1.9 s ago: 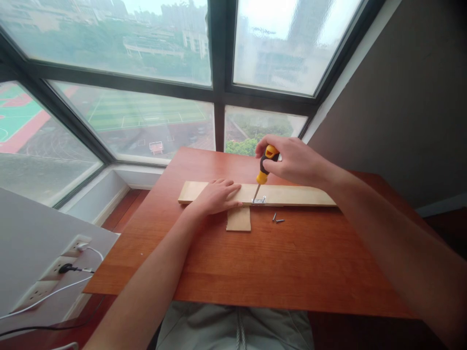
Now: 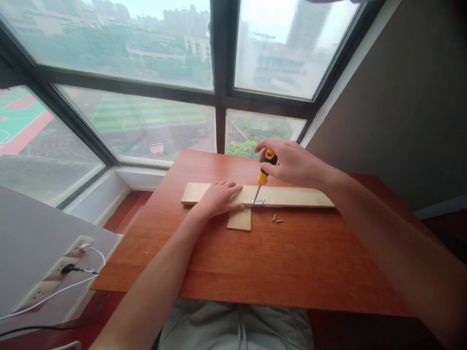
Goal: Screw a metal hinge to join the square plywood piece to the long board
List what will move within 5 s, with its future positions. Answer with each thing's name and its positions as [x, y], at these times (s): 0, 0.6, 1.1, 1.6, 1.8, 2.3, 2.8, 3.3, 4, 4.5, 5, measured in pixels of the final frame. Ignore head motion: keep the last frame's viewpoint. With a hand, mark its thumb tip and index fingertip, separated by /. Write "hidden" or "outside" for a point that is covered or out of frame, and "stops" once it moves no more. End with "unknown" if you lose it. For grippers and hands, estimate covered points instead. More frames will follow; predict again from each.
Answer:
yellow and black screwdriver: [263, 175] [265, 176] [265, 176] [263, 176] [263, 177] [280, 169] [284, 171] [278, 174] [280, 174] [280, 175] [275, 175]
right hand: [263, 165]/[256, 156] [259, 161]/[265, 156] [257, 162]/[264, 157] [256, 163]/[261, 156] [254, 163]/[261, 157] [276, 152]/[286, 152] [281, 155]/[289, 156] [278, 163]/[275, 161] [276, 157]/[283, 158] [278, 156]/[279, 158] [274, 157]/[273, 153]

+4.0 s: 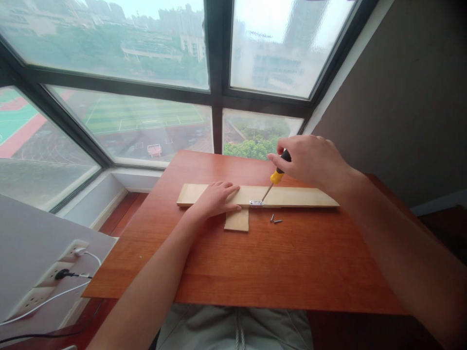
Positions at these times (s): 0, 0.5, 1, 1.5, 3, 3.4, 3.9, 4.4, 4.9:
right hand: [273, 157]/[280, 157] [274, 156]/[276, 157] [270, 156]/[270, 152] [277, 157]/[272, 146] [276, 165]/[268, 154] [281, 167]/[270, 155] [276, 163]/[267, 157] [276, 165]/[267, 157] [276, 163]/[271, 156]

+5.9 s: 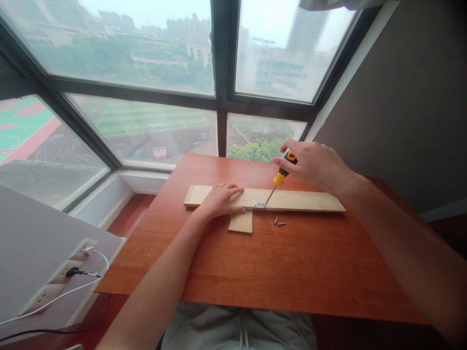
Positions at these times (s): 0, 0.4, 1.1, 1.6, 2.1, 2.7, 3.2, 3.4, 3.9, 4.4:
right hand: [278, 160]/[283, 153] [279, 160]/[284, 154] [279, 163]/[280, 155] [277, 163]/[279, 153] [281, 164]/[279, 157] [280, 167]/[280, 158] [283, 170]/[276, 161] [275, 165]/[283, 161] [277, 163]/[287, 160] [276, 163]/[283, 159]

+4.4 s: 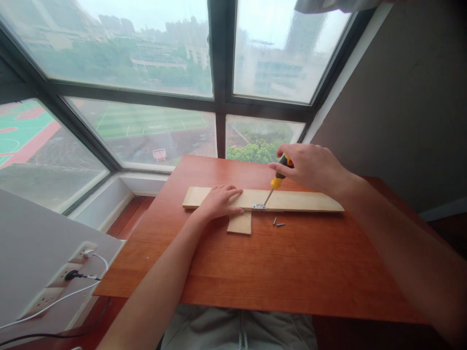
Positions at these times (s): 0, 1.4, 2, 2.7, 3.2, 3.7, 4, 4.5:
right hand: [273, 165]/[281, 161] [277, 164]/[278, 162] [274, 166]/[279, 167] [274, 168]/[272, 159] [275, 167]/[270, 159] [275, 168]/[270, 160] [273, 164]/[276, 158] [275, 164]/[276, 158]

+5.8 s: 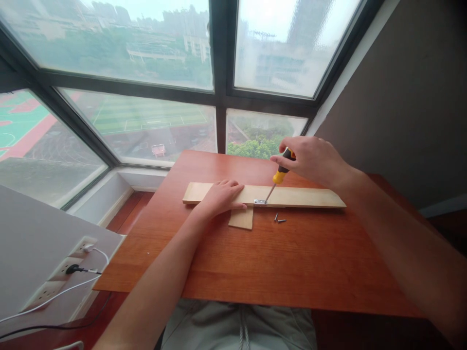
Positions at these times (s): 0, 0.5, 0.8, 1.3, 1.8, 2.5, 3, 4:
right hand: [274, 158]/[283, 156] [276, 159]/[284, 154] [279, 163]/[274, 158] [277, 164]/[270, 160] [273, 158]/[273, 155] [279, 162]/[278, 158] stops

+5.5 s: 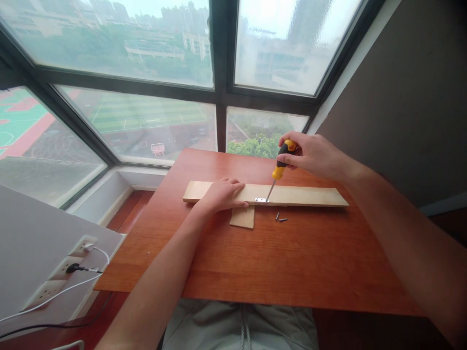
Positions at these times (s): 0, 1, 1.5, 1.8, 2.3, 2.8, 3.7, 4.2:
right hand: [277, 159]/[280, 151] [278, 158]/[279, 150] [279, 159]/[280, 152] [273, 159]/[280, 153] [271, 158]/[274, 152] [268, 158]/[270, 152] [272, 157]/[274, 153] [275, 161]/[270, 153]

